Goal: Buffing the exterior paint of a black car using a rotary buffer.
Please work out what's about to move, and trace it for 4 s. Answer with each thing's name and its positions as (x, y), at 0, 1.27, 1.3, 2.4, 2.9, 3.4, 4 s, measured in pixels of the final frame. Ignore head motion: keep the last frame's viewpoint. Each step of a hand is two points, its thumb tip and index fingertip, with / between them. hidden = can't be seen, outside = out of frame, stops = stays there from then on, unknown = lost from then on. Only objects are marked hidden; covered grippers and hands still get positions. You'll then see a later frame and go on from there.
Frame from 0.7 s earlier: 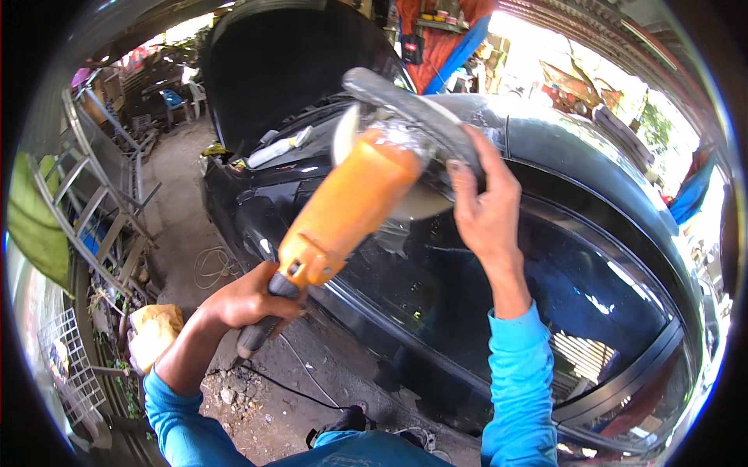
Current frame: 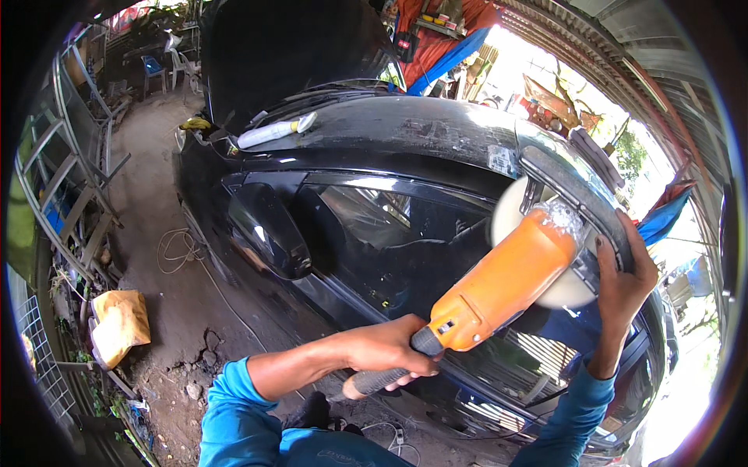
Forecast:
orange rotary buffer: (520, 269) (294, 168) (292, 167) (298, 179) (309, 173) (278, 170) (409, 228)
left hand: (435, 375)/(432, 363) (270, 284)/(285, 279) (268, 284)/(283, 278) (284, 310)/(302, 294) (297, 302)/(311, 292) (281, 287)/(294, 276) (347, 366)/(361, 358)
right hand: (605, 241)/(621, 212) (328, 116)/(317, 88) (324, 117)/(311, 89) (323, 126)/(309, 96) (335, 121)/(320, 91) (293, 124)/(273, 101) (461, 203)/(451, 144)

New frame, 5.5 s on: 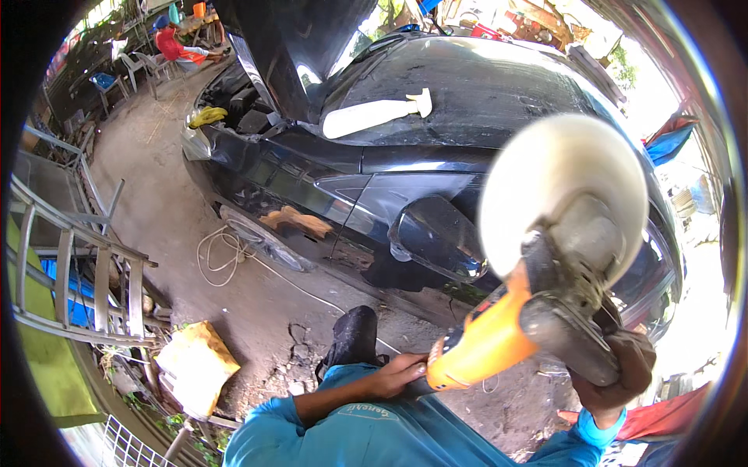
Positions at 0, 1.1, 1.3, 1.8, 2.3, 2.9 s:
orange rotary buffer: (532, 298) (310, 186) (322, 176) (340, 169) (294, 175) (313, 169)
left hand: (427, 367)/(444, 362) (239, 263)/(239, 253) (246, 242)/(248, 232) (245, 206)/(249, 176) (211, 221)/(210, 202) (224, 220)/(225, 206)
right hand: (572, 360)/(611, 345) (314, 216)/(333, 203) (325, 214)/(345, 198) (336, 219)/(360, 203) (298, 220)/(316, 210) (315, 210)/(334, 204)

